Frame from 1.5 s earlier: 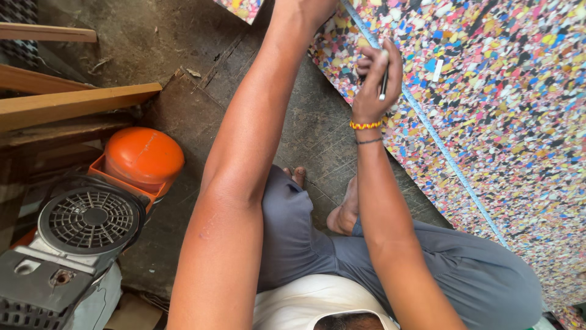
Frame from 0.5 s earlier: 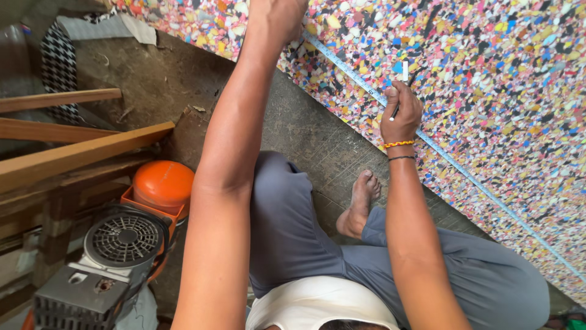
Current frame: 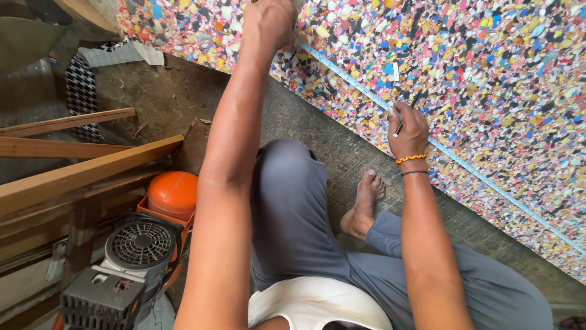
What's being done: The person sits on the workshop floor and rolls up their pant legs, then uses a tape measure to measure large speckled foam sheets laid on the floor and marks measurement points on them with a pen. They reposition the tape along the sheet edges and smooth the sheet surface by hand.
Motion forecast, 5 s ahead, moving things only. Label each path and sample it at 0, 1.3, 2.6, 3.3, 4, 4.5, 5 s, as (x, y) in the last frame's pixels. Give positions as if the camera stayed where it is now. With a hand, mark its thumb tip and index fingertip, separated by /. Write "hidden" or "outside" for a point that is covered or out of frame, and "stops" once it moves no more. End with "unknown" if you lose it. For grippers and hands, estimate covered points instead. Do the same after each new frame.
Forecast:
yellow tape measure: (371, 95) (373, 101) (395, 100) (460, 148) (401, 134) (415, 145) (399, 42)
black pen: (407, 115) (417, 120) (480, 149) outside (523, 166) (531, 145) hidden
left hand: (288, 34)/(289, 27) (286, 34)/(288, 22) (308, 38)/(305, 24) (356, 82)/(353, 78) (287, 91)/(277, 84) unknown
right hand: (393, 110)/(396, 106) (398, 120)/(407, 108) (462, 162)/(463, 163) (556, 221)/(549, 223) (493, 173)/(495, 182) (495, 160)/(492, 163) outside

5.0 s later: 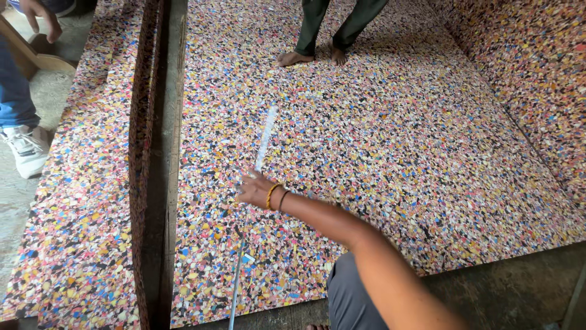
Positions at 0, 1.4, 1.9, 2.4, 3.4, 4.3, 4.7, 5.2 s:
yellow tape measure: (241, 249) (226, 272) (218, 264) (213, 282) (203, 268) (221, 320) (221, 326) (221, 327)
black pen: hidden hidden (223, 320) (218, 240) (211, 210) (265, 213) stops
left hand: (214, 311)/(211, 321) outside outside outside outside outside stops
right hand: (246, 197)/(249, 199) (218, 190)/(223, 187) (205, 320)/(209, 321) (199, 233)/(201, 237) (195, 205)/(194, 205) (255, 217)/(249, 209) (258, 221)/(251, 215) (258, 221)/(250, 214)

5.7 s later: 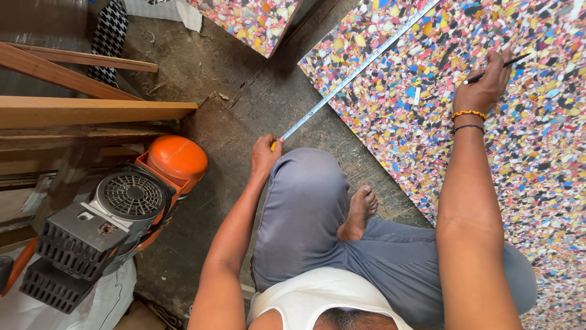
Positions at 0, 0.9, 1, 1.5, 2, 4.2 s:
yellow tape measure: (327, 98) (367, 72) (376, 64) (364, 72) (309, 112) outside
black pen: (497, 69) (495, 66) (492, 67) (488, 77) (436, 87) hidden
left hand: (282, 137)/(277, 141) (321, 113)/(316, 115) (328, 109)/(323, 112) (327, 101)/(320, 104) (303, 121)/(299, 127) outside
right hand: (481, 60)/(492, 43) (478, 59)/(492, 33) (481, 58)/(494, 30) (466, 65)/(480, 51) (417, 83)/(423, 73) unknown

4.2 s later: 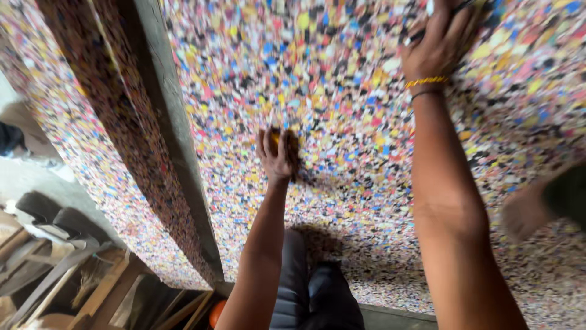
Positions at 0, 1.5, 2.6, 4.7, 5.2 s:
yellow tape measure: (276, 139) outside outside outside hidden
left hand: (290, 140)/(284, 126) outside outside outside outside

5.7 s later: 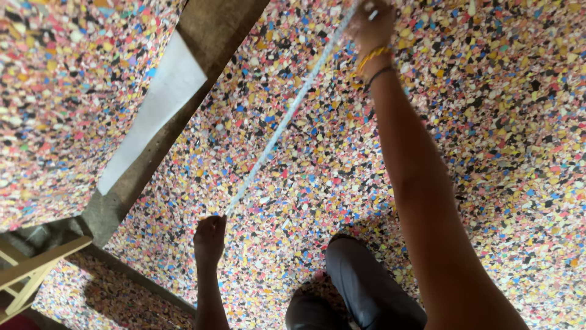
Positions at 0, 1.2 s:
yellow tape measure: (282, 126) (224, 133)
left hand: (222, 222)/(218, 223) (187, 179)/(184, 181)

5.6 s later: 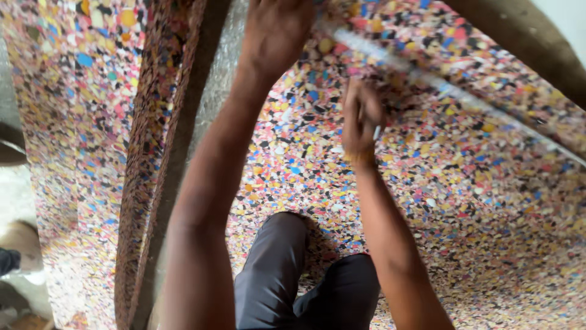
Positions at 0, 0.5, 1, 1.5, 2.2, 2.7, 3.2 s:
yellow tape measure: hidden (408, 196) (350, 178) (424, 217) (414, 227) stops
black pen: (376, 126) (385, 255) (399, 282) (427, 284) (402, 262) (397, 259) (404, 258)
right hand: (354, 93)/(347, 104) (379, 243)/(380, 238) (397, 269)/(400, 262) (429, 287)/(431, 282) (408, 266)/(404, 261) (405, 260)/(400, 257) (412, 258)/(405, 255)

